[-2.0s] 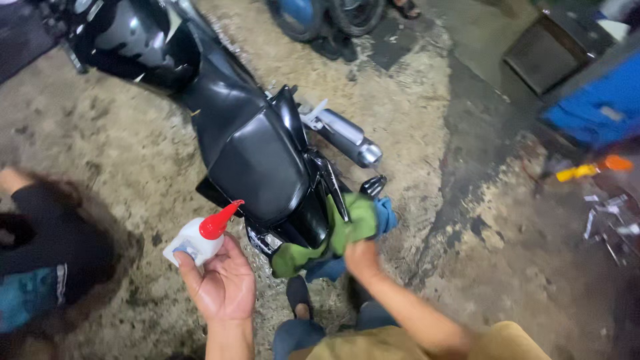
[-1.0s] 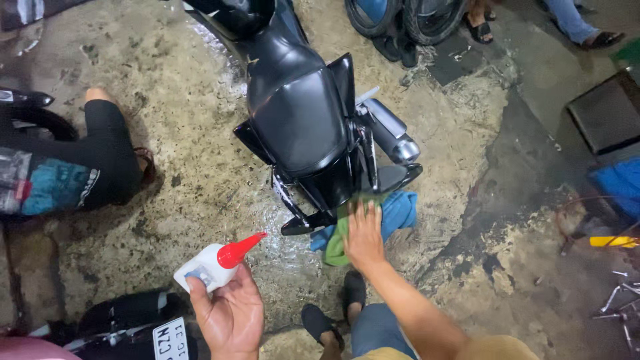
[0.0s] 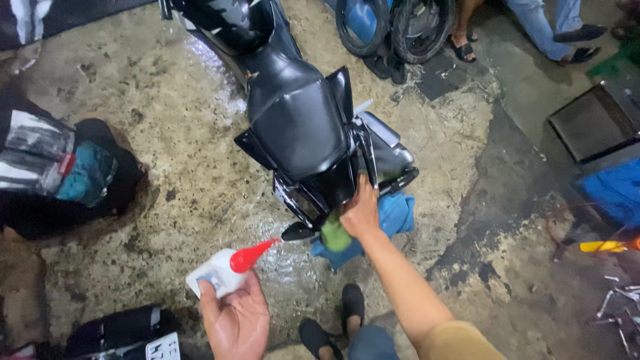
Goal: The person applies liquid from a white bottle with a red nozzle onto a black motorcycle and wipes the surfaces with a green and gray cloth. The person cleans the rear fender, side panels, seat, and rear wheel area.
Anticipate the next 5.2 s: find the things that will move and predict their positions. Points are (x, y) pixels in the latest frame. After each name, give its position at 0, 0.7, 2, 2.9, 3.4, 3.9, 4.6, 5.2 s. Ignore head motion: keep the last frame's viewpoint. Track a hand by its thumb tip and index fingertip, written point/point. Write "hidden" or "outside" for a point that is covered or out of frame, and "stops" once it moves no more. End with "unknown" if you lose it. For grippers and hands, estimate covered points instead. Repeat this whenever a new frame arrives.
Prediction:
white bottle with red nozzle: (226, 270) (258, 263) (248, 266) (267, 256) (262, 256) (274, 259) (242, 275) (251, 268)
green and gray cloth: (340, 228) (363, 215) (335, 230) (326, 229) (332, 232) (340, 235) (357, 225) (357, 202)
left hand: (200, 283)/(216, 263) (230, 275)/(245, 256) (221, 281)/(236, 261) (241, 266)/(257, 250) (236, 266)/(253, 250) (249, 272)/(264, 255) (217, 286)/(237, 265) (227, 277)/(246, 259)
right hand: (346, 204)/(357, 179) (349, 236)/(358, 203) (343, 245)/(328, 221) (340, 242)/(321, 214) (351, 249)/(324, 220) (353, 245)/(329, 220) (389, 211)/(379, 198) (367, 196)/(358, 184)

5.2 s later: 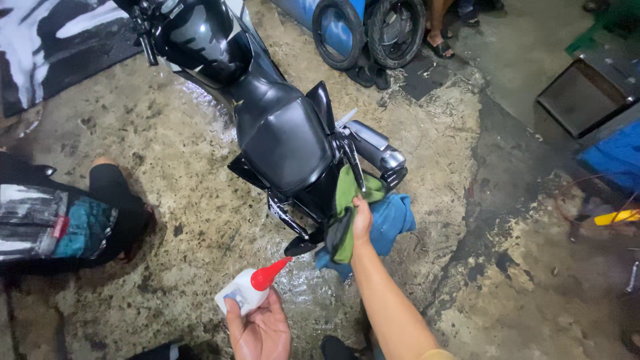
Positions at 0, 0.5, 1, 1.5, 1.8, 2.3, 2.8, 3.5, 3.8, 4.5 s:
white bottle with red nozzle: (249, 288) (260, 284) (295, 263) (295, 258) (317, 229) (313, 213) (299, 219) (309, 185) stops
green and gray cloth: (348, 210) (344, 218) (334, 251) (347, 271) (453, 213) (426, 143) (358, 134) (337, 113) (328, 114) (334, 133)
left hand: (226, 299)/(243, 280) (238, 294)/(253, 275) (273, 271)/(286, 255) (276, 272)/(284, 254) (302, 243)/(306, 227) (303, 229)/(306, 209) (289, 234)/(286, 216) (298, 200)/(296, 185) (303, 201)/(297, 184) (308, 204)/(298, 189)
right hand: (356, 202)/(347, 192) (355, 204)/(346, 189) (344, 210)/(335, 207) (344, 244)/(325, 240) (450, 198)/(428, 203) (408, 145)/(410, 131) (337, 104)/(329, 109) (313, 101)/(306, 110) (296, 97)/(292, 105) (304, 140)/(303, 149)

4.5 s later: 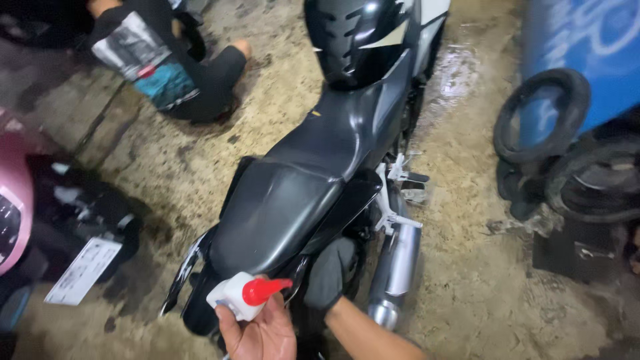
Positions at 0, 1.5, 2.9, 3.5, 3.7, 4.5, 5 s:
white bottle with red nozzle: (242, 295) outside outside outside outside outside outside
green and gray cloth: (332, 272) (309, 308) (312, 287) (320, 271) (357, 222) (361, 198) (394, 246)
left hand: (216, 310)/(233, 282) outside outside outside outside/(227, 343) outside outside
right hand: (294, 246)/(288, 250) (272, 314)/(278, 302) (258, 300)/(264, 295) (293, 224)/(286, 232) (317, 182)/(308, 188) (327, 156)/(322, 163) (380, 254)/(385, 257)

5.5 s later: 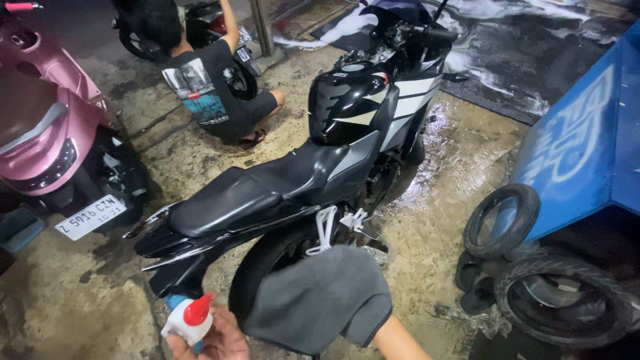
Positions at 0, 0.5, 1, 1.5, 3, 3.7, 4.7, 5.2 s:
white bottle with red nozzle: (190, 319) (308, 263) (321, 225) (342, 208) (328, 202) (301, 222) (280, 260) (283, 255)
green and gray cloth: (320, 298) (425, 235) (446, 209) (433, 181) (363, 166) (319, 187) (340, 172) (351, 179)
left hand: (168, 337)/(192, 301) (293, 274)/(300, 258) (306, 227)/(314, 220) (333, 210)/(334, 206) (333, 201)/(323, 201) (301, 232)/(296, 228) (282, 272)/(276, 257) (285, 267)/(280, 256)
right hand: (312, 286)/(308, 294) (414, 211)/(398, 215) (454, 182)/(429, 183) (442, 155)/(419, 162) (345, 177)/(366, 157) (312, 201)/(307, 184) (331, 193)/(321, 185) (340, 190)/(334, 181)

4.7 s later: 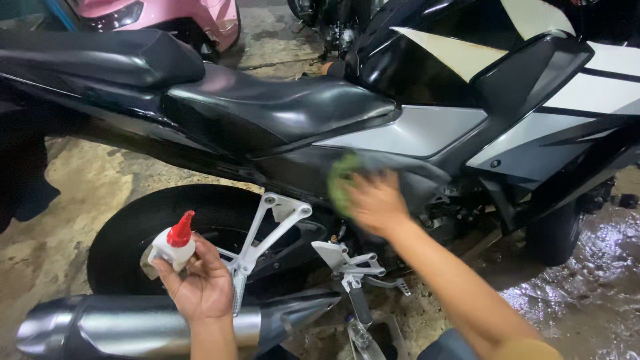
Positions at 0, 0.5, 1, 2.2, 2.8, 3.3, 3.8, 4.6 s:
white bottle with red nozzle: (174, 244) (191, 242) (198, 243) (209, 241) (202, 247) (207, 236) (203, 241) (202, 230)
green and gray cloth: (385, 182) (397, 204) (416, 177) (478, 150) (476, 154) (466, 149) (384, 178) (370, 181)
left hand: (151, 264)/(176, 237) (170, 260)/(191, 240) (175, 258)/(196, 243) (184, 252)/(204, 238) (177, 261)/(197, 244) (184, 248)/(200, 233) (179, 253)/(200, 235) (180, 243)/(197, 226)
right hand: (349, 206)/(341, 184) (367, 210)/(365, 189) (396, 166)/(409, 142) (438, 132)/(483, 121) (432, 137)/(478, 121) (428, 143)/(464, 123) (384, 163)/(396, 129) (331, 201)/(348, 162)

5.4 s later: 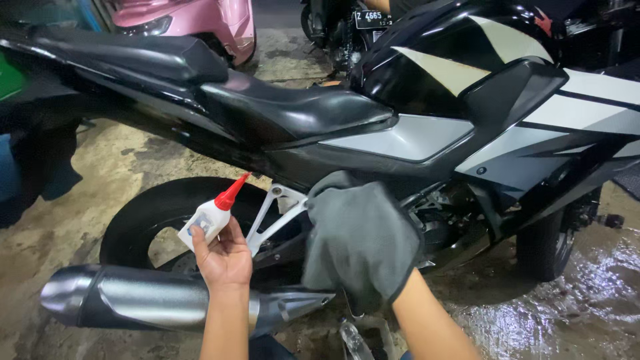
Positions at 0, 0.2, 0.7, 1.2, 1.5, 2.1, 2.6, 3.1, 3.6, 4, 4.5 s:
white bottle with red nozzle: (211, 218) (209, 220) (209, 224) (214, 231) (204, 235) (198, 239) (200, 235) (206, 234) (207, 231) stops
green and gray cloth: (360, 240) (359, 202) (378, 176) (443, 155) (320, 184) (309, 178) (306, 193) (306, 177) (329, 163) (414, 210) (385, 217)
left hand: (190, 226)/(207, 214) (188, 229)/(204, 217) (187, 235)/(203, 221) (192, 241)/(208, 227) (182, 246)/(198, 232) (176, 249)/(193, 235) (179, 243)/(195, 229) (184, 242)/(199, 228) (187, 243)/(201, 228) stops
right hand: (340, 227)/(330, 213) (345, 194)/(335, 178) (396, 142)/(405, 130) (422, 145)/(442, 118) (311, 193)/(316, 165) (300, 203)/(297, 171) (299, 213)/(299, 178) (287, 187)/(299, 156) (322, 185)/(327, 145) (382, 208)/(391, 182) (368, 223)/(370, 216)

